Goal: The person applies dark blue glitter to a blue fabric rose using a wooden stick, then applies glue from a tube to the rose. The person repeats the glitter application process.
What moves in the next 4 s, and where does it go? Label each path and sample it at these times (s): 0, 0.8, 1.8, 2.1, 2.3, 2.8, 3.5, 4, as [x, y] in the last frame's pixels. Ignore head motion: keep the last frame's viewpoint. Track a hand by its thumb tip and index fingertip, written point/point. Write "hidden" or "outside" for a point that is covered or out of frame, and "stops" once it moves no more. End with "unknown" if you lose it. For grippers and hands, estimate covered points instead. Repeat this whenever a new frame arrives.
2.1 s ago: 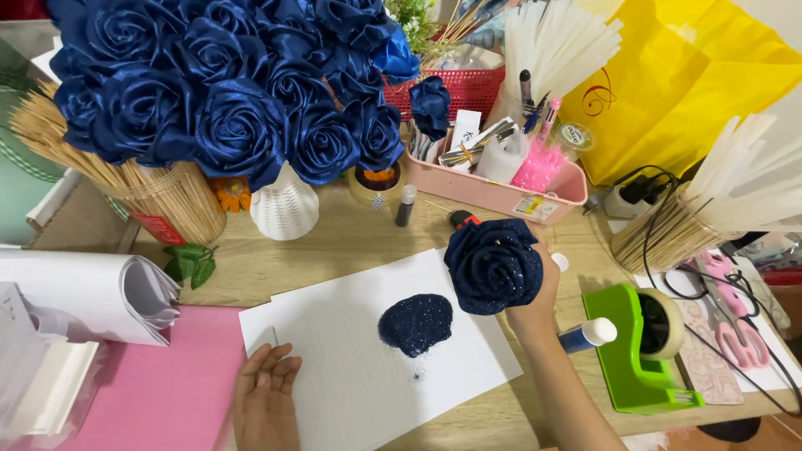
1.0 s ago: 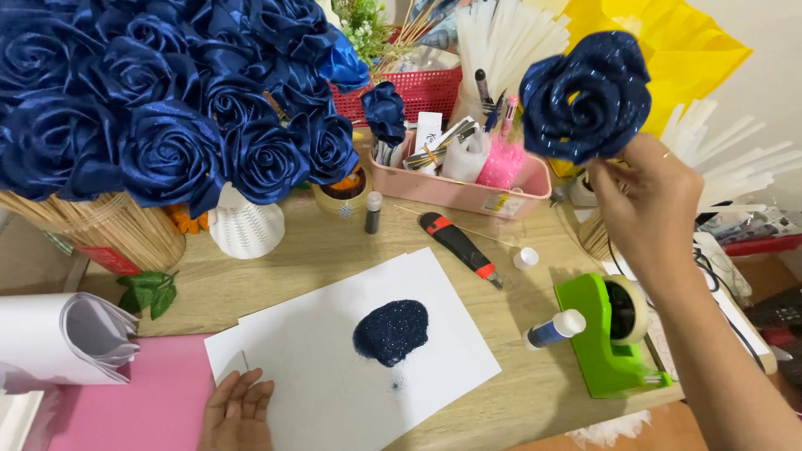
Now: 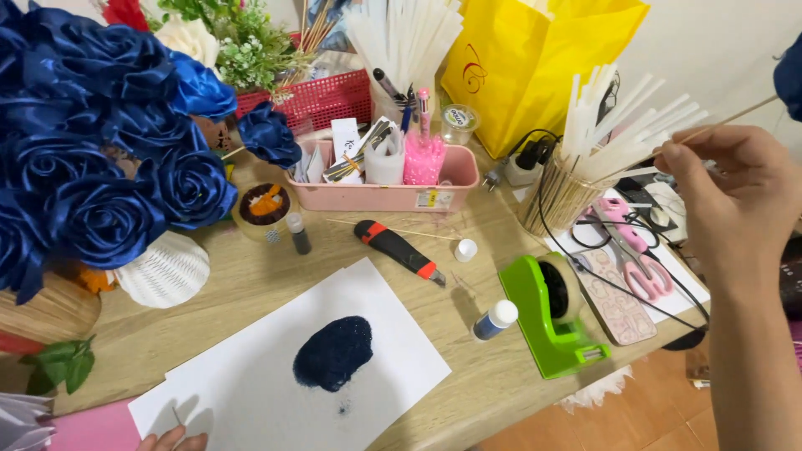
glittery dark blue fabric rose on a stick: [789, 78] outside outside outside [719, 131] [631, 159] [643, 164] [641, 161]
left hand: outside/[181, 418] [493, 309]/[496, 273] [643, 141]/[584, 109] [635, 131]/[598, 115] [628, 135]/[613, 116] [618, 116]/[600, 102] [592, 129]/[569, 107] [523, 168]/[514, 143]
right hand: [665, 144]/[680, 145] [753, 195]/[768, 200] [731, 182]/[744, 178] [670, 157]/[677, 154] [635, 160]/[632, 159] [594, 186]/[598, 199] [596, 182]/[595, 171] [620, 201]/[624, 207]

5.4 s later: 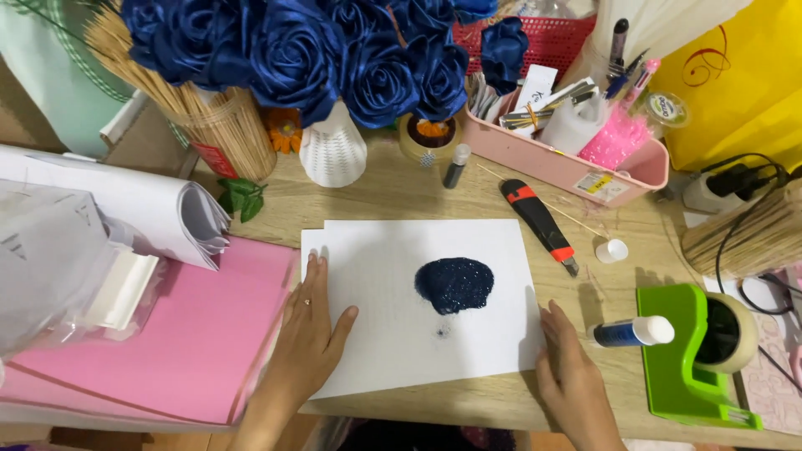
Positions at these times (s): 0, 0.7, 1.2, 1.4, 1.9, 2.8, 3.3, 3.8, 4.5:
plain dark blue fabric rose on a stick: [503, 54] [509, 55] [728, 17] [685, 102] [424, 230] [429, 268] [517, 380] [549, 404] [535, 416]
blue and white glue stick: [632, 332] [632, 332] [632, 332] [632, 332] [632, 332] [638, 335] [696, 382] [648, 416] [620, 416]
left hand: [353, 307]/[322, 254] [345, 166]/[327, 117] [341, 169]/[328, 131] [357, 195]/[370, 192] [428, 259]/[422, 294] [436, 322]/[396, 340] [536, 415]/[532, 376] outside/[558, 381] outside/[542, 395]
right hand: [543, 354]/[552, 303] [446, 97]/[442, 86] [602, 45]/[586, 55] [569, 168]/[556, 193] [447, 326]/[431, 322] [607, 339]/[625, 328] [706, 424]/[709, 383] [663, 438]/[649, 394] [624, 434]/[608, 395]

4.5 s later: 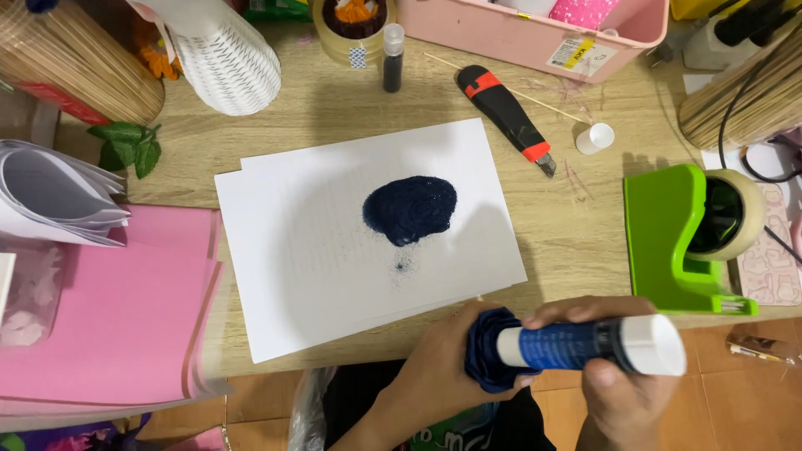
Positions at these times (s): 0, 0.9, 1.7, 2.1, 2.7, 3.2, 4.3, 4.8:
plain dark blue fabric rose on a stick: [495, 351] [482, 355] [490, 360] [497, 367] [486, 361] [493, 360] [487, 367] [484, 364]
blue and white glue stick: [589, 346] [521, 368] [571, 349] [567, 315] [581, 350] [637, 371] [609, 364] [609, 376]
left hand: [530, 384]/[507, 321] [521, 402]/[508, 339] [519, 397]/[507, 340] [519, 393]/[506, 331] [516, 399]/[502, 336] [522, 398]/[503, 336] [526, 404]/[516, 344] [520, 403]/[507, 340]
right hand: [593, 365]/[578, 317] [503, 392]/[511, 338] [551, 378]/[551, 325] [544, 341]/[559, 294] [565, 378]/[568, 326] [617, 404]/[610, 348] [601, 386]/[582, 339] [598, 391]/[585, 343]

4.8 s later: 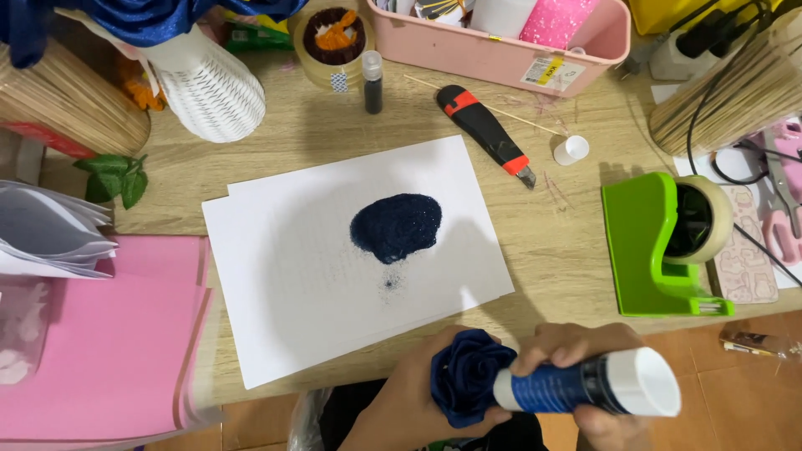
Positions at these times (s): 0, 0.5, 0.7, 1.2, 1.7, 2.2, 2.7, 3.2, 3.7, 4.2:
plain dark blue fabric rose on a stick: [471, 377] [478, 390] [486, 388] [485, 392] [488, 394] [478, 397] [476, 387] [475, 385] [472, 386] [464, 388]
blue and white glue stick: [584, 386] [532, 353] [560, 345] [556, 340] [547, 353] [531, 379] [541, 372] [583, 386] [578, 412] [542, 407]
left hand: [507, 415]/[493, 352] [510, 418]/[490, 364] [510, 421]/[492, 369] [513, 419]/[508, 356] [513, 420]/[499, 365] [518, 418]/[502, 367] [510, 415]/[488, 363] stops
right hand: [579, 399]/[566, 352] [524, 382]/[518, 331] [554, 365]/[543, 319] [544, 360]/[540, 312] [545, 383]/[539, 328] [517, 409]/[516, 349] [528, 406]/[528, 345] [572, 421]/[562, 360] [558, 437]/[549, 378] [528, 439]/[527, 377]

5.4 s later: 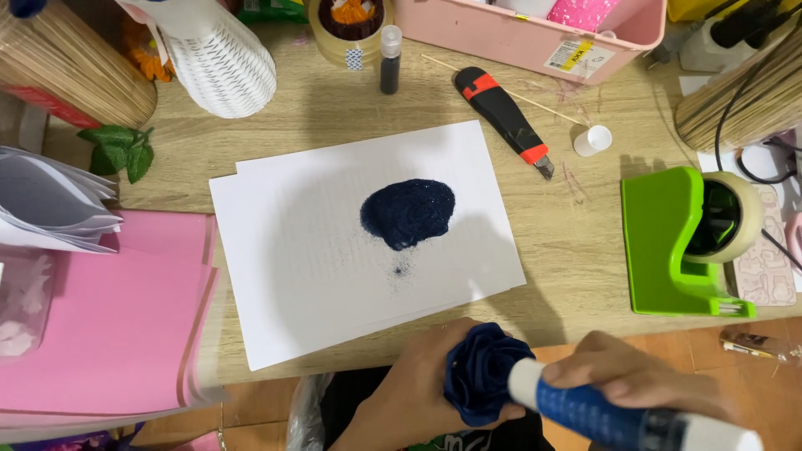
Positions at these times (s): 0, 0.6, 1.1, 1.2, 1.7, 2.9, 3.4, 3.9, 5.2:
blue and white glue stick: [627, 416] [576, 426] [614, 411] [625, 377] [640, 350] [646, 381] [632, 377] [616, 406] [531, 429]
left hand: [516, 416]/[506, 345] [519, 420]/[508, 345] [517, 422]/[499, 348] [515, 422]/[498, 344] [519, 433]/[512, 353] [508, 428]/[503, 352] [508, 428]/[500, 354] [520, 424]/[506, 352] [507, 403]/[503, 344]
right hand: [621, 443]/[604, 391] [583, 442]/[566, 400] [611, 432]/[594, 376] [614, 409]/[610, 349] [635, 377]/[630, 323] [650, 415]/[629, 353] [630, 400]/[612, 343] [611, 431]/[591, 368] outside/[538, 416]

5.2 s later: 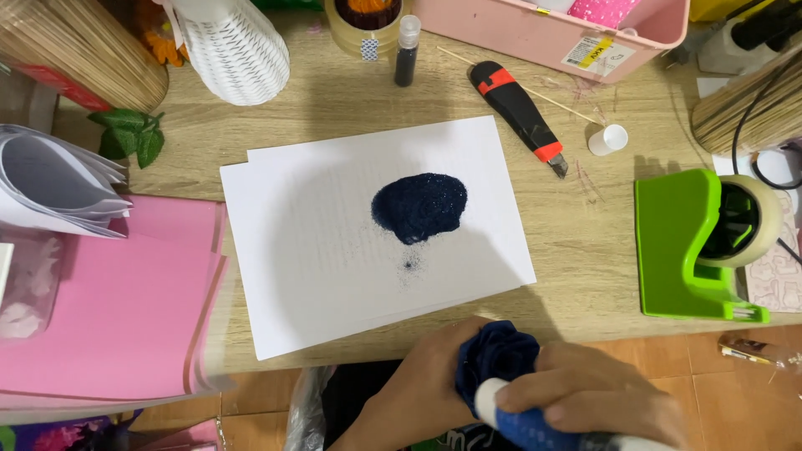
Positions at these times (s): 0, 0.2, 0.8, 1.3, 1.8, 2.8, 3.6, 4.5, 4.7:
plain dark blue fabric rose on a stick: [495, 363] [494, 366] [493, 365] [491, 366] [488, 365] [488, 376] [489, 388] [485, 390] [499, 380]
blue and white glue stick: [545, 428] [563, 427] [519, 434] [537, 427] [533, 420] [548, 410] [535, 354] [528, 361] [603, 361]
left hand: [516, 402]/[512, 344] [518, 410]/[509, 348] [510, 396]/[512, 359] [519, 409]/[519, 358] [514, 408]/[519, 345] [526, 422]/[522, 360] [528, 415]/[513, 362] [529, 420]/[524, 345] [528, 415]/[513, 342]
right hand: outside/[552, 416] [566, 431]/[531, 403] [522, 439]/[491, 417] [536, 443]/[502, 406] [507, 444]/[502, 392] [522, 443]/[522, 375] [511, 393]/[520, 327] [502, 401]/[507, 332] [583, 394]/[578, 330]

